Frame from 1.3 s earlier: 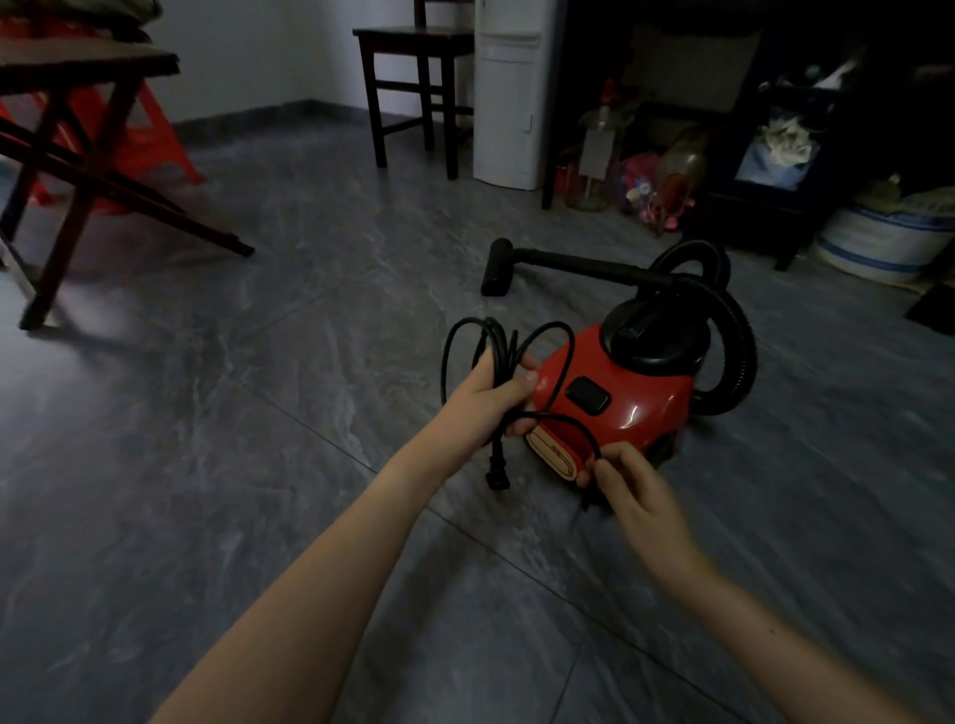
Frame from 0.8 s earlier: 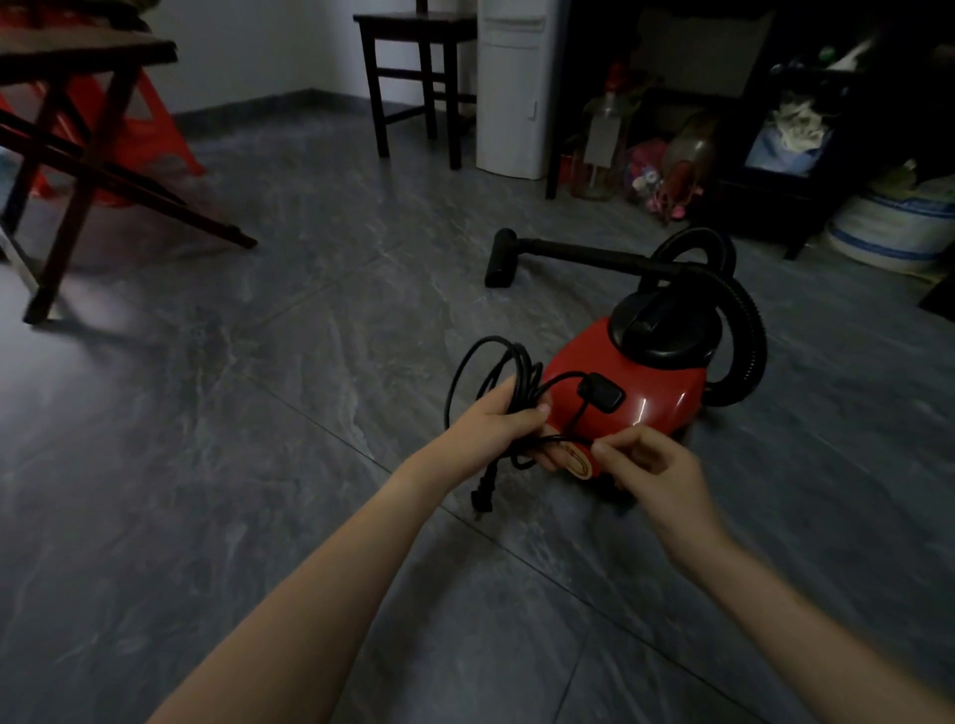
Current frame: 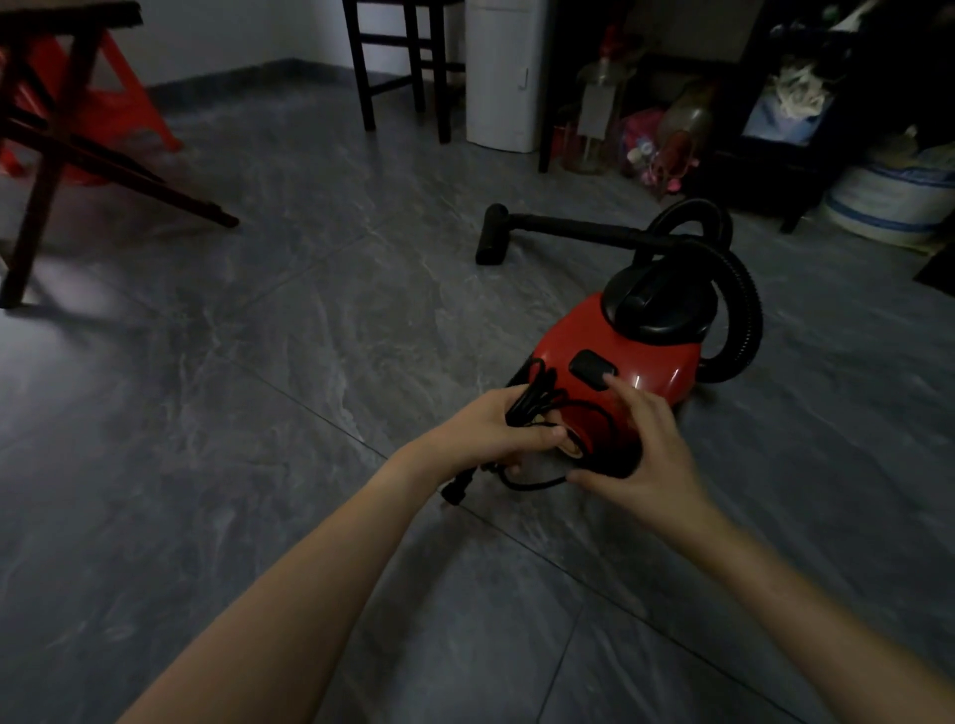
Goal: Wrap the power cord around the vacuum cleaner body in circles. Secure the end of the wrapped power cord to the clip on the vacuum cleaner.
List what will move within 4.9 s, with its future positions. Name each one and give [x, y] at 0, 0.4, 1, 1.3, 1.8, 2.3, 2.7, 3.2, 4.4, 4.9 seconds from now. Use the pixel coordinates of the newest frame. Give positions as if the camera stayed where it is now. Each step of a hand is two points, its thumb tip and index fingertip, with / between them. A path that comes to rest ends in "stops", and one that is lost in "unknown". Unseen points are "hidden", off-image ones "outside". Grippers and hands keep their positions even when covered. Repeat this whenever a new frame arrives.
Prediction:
black power cord: [540, 418] [568, 444] [562, 469] [575, 506] [607, 491] [591, 474] [576, 451] [572, 452] [594, 457] [592, 458]
left hand: [561, 434]/[558, 427] [575, 475]/[573, 461] [545, 450]/[542, 444] [547, 476]/[551, 473] [569, 476]/[572, 464] [555, 446]/[562, 439] [538, 425]/[540, 405] [543, 417]/[545, 396] [556, 429]/[549, 424] [553, 430]/[553, 424]
right hand: [566, 476]/[601, 376] [576, 490]/[560, 411] [591, 461]/[594, 465] [606, 485]/[604, 487] [649, 460]/[657, 487] [655, 427]/[647, 448] [625, 443]/[626, 411] [616, 449]/[616, 415] [632, 454]/[639, 420] [643, 452]/[656, 470]

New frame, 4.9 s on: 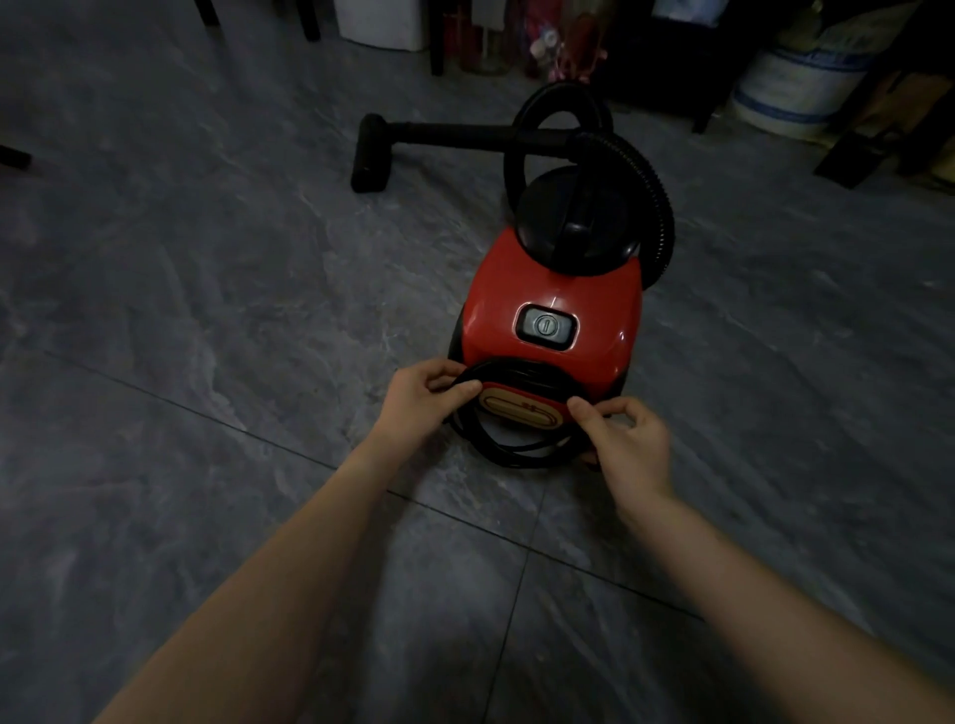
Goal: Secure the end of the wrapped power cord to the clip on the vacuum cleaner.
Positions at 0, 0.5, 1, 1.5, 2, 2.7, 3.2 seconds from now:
left hand: [472, 384]/[471, 377] [471, 382]/[477, 380] [470, 397]/[472, 389] [475, 388]/[473, 380] [476, 387]/[482, 387] [475, 384]/[478, 385] [473, 375]/[466, 356]
right hand: [574, 396]/[590, 414] [581, 392]/[589, 414] [577, 401]/[586, 424] [583, 387]/[587, 406] [585, 389]/[585, 405] [588, 386]/[591, 401] [595, 395]/[590, 379]

